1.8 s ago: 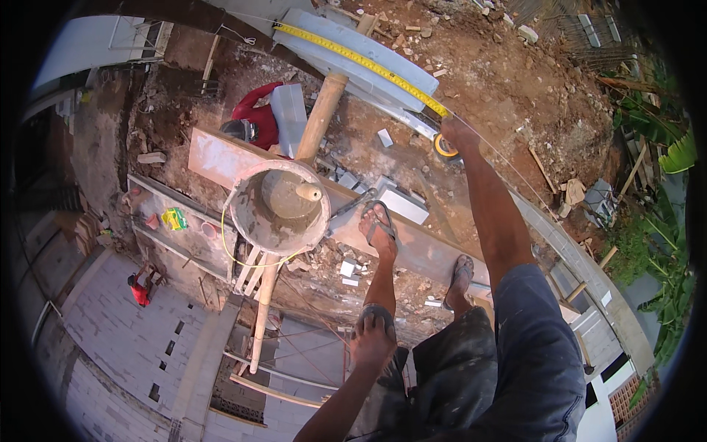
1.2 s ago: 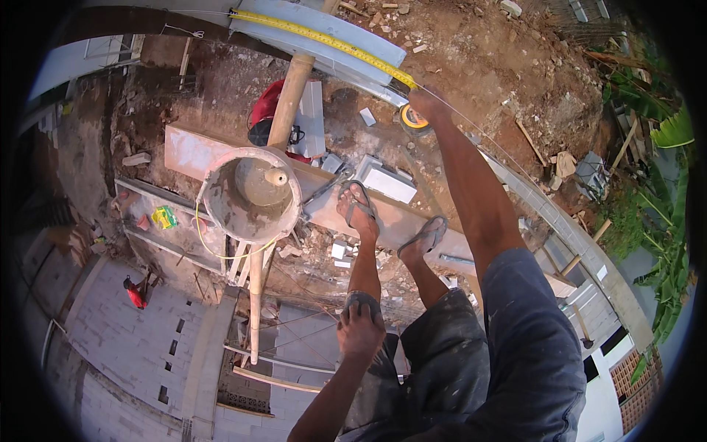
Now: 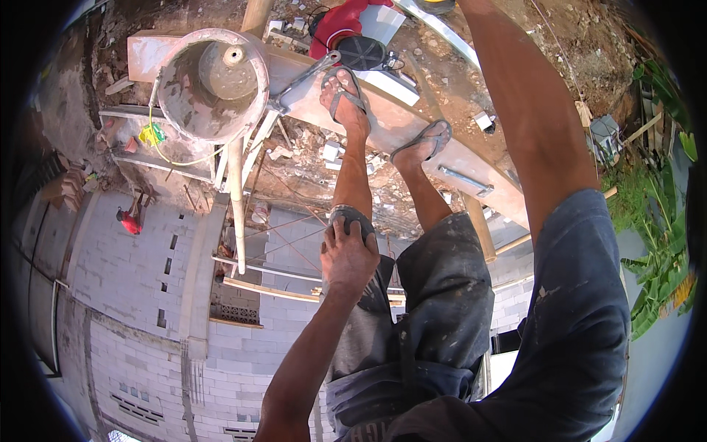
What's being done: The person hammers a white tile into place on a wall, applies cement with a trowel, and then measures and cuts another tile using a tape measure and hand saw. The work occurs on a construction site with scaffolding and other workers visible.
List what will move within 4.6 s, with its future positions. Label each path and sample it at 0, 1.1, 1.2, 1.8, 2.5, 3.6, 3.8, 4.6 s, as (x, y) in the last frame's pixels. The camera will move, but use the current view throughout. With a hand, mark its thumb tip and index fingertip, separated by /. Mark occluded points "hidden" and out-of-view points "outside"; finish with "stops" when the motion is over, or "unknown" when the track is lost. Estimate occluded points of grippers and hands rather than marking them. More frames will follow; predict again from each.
yellow tape measure: (435, 4) (421, 3) (420, 2) outside outside outside (466, 7) (483, 208)
left hand: (370, 236)/(354, 226) (367, 240)/(352, 227) (363, 239)/(348, 226) (355, 236)/(341, 223) (352, 236)/(338, 222) (377, 237)/(359, 222) (378, 235)/(360, 222) (372, 223)/(354, 209)
right hand: outside outside outside outside outside outside outside (472, 179)/(473, 183)

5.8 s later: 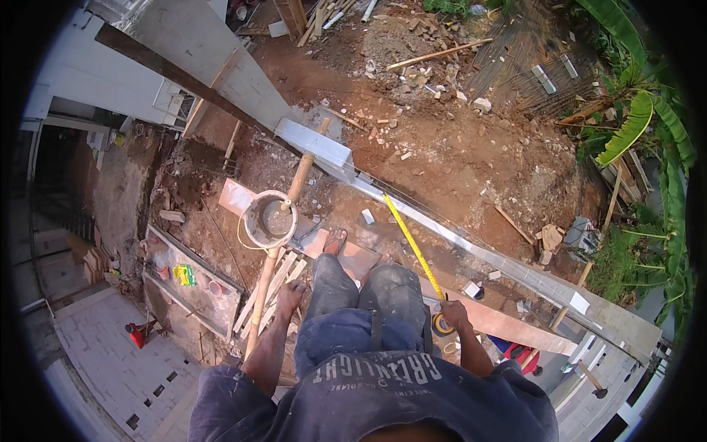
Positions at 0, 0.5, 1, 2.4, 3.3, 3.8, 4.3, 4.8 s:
yellow tape measure: (442, 324) (385, 360) (332, 373) (334, 361) (384, 383) (441, 409) (423, 401) (491, 415)
left hand: (303, 286)/(302, 286) (258, 203)/(259, 202) (306, 153)/(306, 154) (405, 198)/(404, 194) (489, 268)/(487, 265) (554, 253)/(552, 246) (575, 292)/(574, 285) (643, 344)/(645, 338)
right hand: (442, 301)/(447, 311) (395, 352)/(394, 357) (343, 355)/(334, 361) (351, 365)/(345, 364) (397, 383)/(392, 382) (453, 410)/(443, 410) (427, 401)/(415, 402) (498, 414)/(494, 414)

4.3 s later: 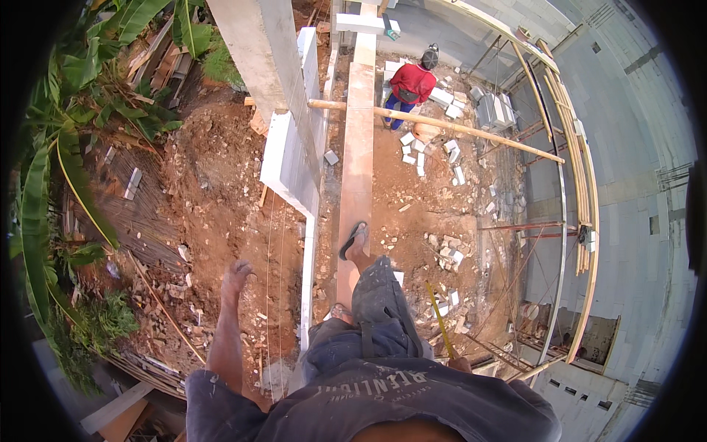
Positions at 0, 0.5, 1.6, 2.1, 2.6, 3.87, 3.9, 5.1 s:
yellow tape measure: (454, 359) (484, 235) (459, 143) (461, 132) (446, 116) (449, 133) (447, 131) (439, 84)
left hand: (251, 264)/(247, 259) (244, 4)/(236, 2) unknown
right hand: (453, 360)/(457, 364) (482, 218)/(483, 222) (444, 129)/(449, 141) (447, 124)/(453, 130) (436, 101)/(442, 110) (443, 124)/(448, 132) (441, 123)/(445, 130) (431, 75)/(436, 82)

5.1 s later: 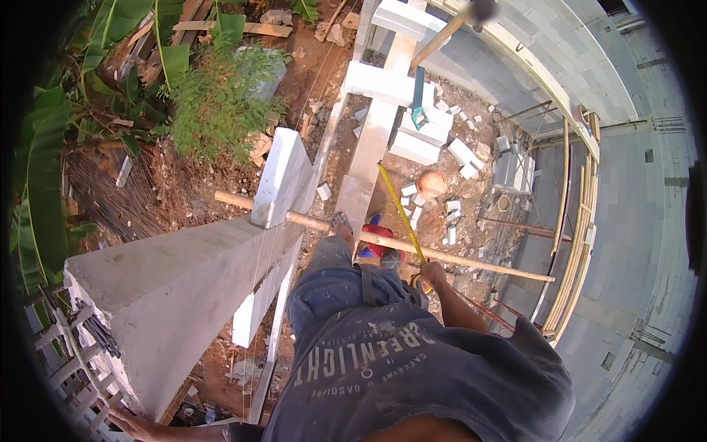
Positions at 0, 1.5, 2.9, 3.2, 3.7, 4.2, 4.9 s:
yellow tape measure: (421, 284) (438, 212) (408, 110) (396, 104) (390, 96) (388, 84) (384, 81)
blue hand saw with green handle: (419, 97) (419, 97) (419, 97) (419, 97) (419, 97) (417, 110) (401, 57)
left hand: (108, 401)/(103, 399) outside (406, 96)/(411, 104) (402, 91)/(405, 97) (389, 86)/(394, 92) (386, 74)/(390, 76) (379, 72)/(384, 73)
right hand: (418, 268)/(422, 271) (443, 196)/(441, 202) (412, 98)/(406, 102) (402, 96)/(397, 99) (415, 110)/(419, 115) (427, 136)/(421, 139) (428, 68)/(425, 75)

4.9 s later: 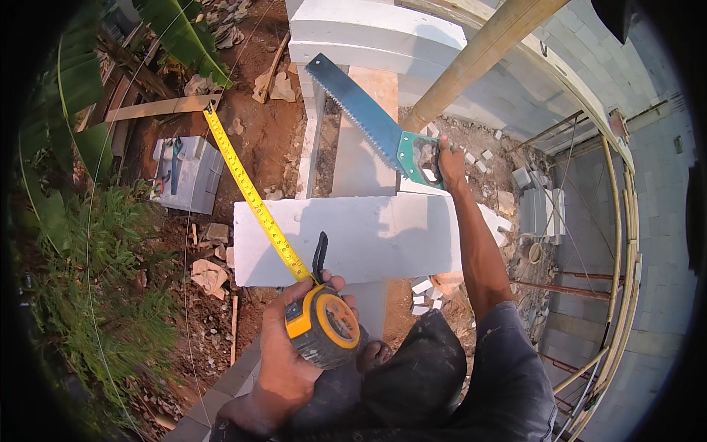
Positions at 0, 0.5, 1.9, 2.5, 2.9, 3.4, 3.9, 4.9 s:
yellow tape measure: (323, 326) (236, 335) (261, 345) (240, 341) (285, 374) (300, 381) (240, 341) (208, 267)
blue hand saw with green handle: (373, 124) (370, 147) (359, 150) stops
left hand: (298, 281)/(318, 278) (204, 290)/(222, 286) (253, 322)/(255, 319) (243, 318)/(249, 318) (295, 352)/(296, 328) (304, 361)/(310, 358) (255, 316)/(254, 323) (232, 248)/(228, 245)
right hand: (443, 139)/(439, 157) (426, 154)/(435, 156) (459, 227)/(479, 225) (374, 225)/(382, 204) (346, 223)/(347, 226) (355, 234)/(356, 236) (354, 219)/(354, 220) (407, 200)/(408, 196)

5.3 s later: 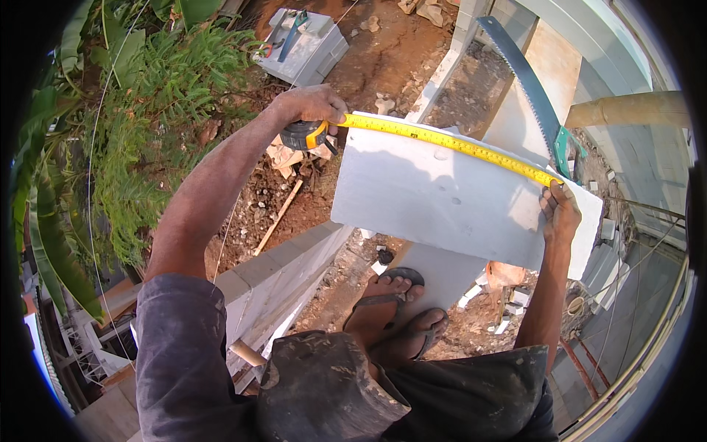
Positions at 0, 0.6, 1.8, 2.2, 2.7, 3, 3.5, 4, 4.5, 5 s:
yellow tape measure: (306, 134) (311, 133) (296, 134) (295, 131) (299, 131) (300, 132) (303, 154) (309, 169) (301, 189) (291, 207)
left hand: (342, 119)/(342, 122) (346, 123)/(342, 126) (332, 121)/(327, 124) (333, 119)/(328, 122) (339, 120)/(330, 123) (339, 122)/(337, 125) (340, 143)/(333, 146) (343, 162)/(336, 166) (335, 183)/(332, 185) (321, 197)/(317, 200)
right hand: (554, 182)/(554, 181) (557, 183)/(557, 180) (549, 180)/(552, 181) (554, 171)/(551, 171) (555, 177)/(554, 174) (554, 182)/(553, 180) (553, 195)/(551, 194) (552, 218)/(550, 213) (545, 240)/(543, 238) (536, 251)/(533, 251)

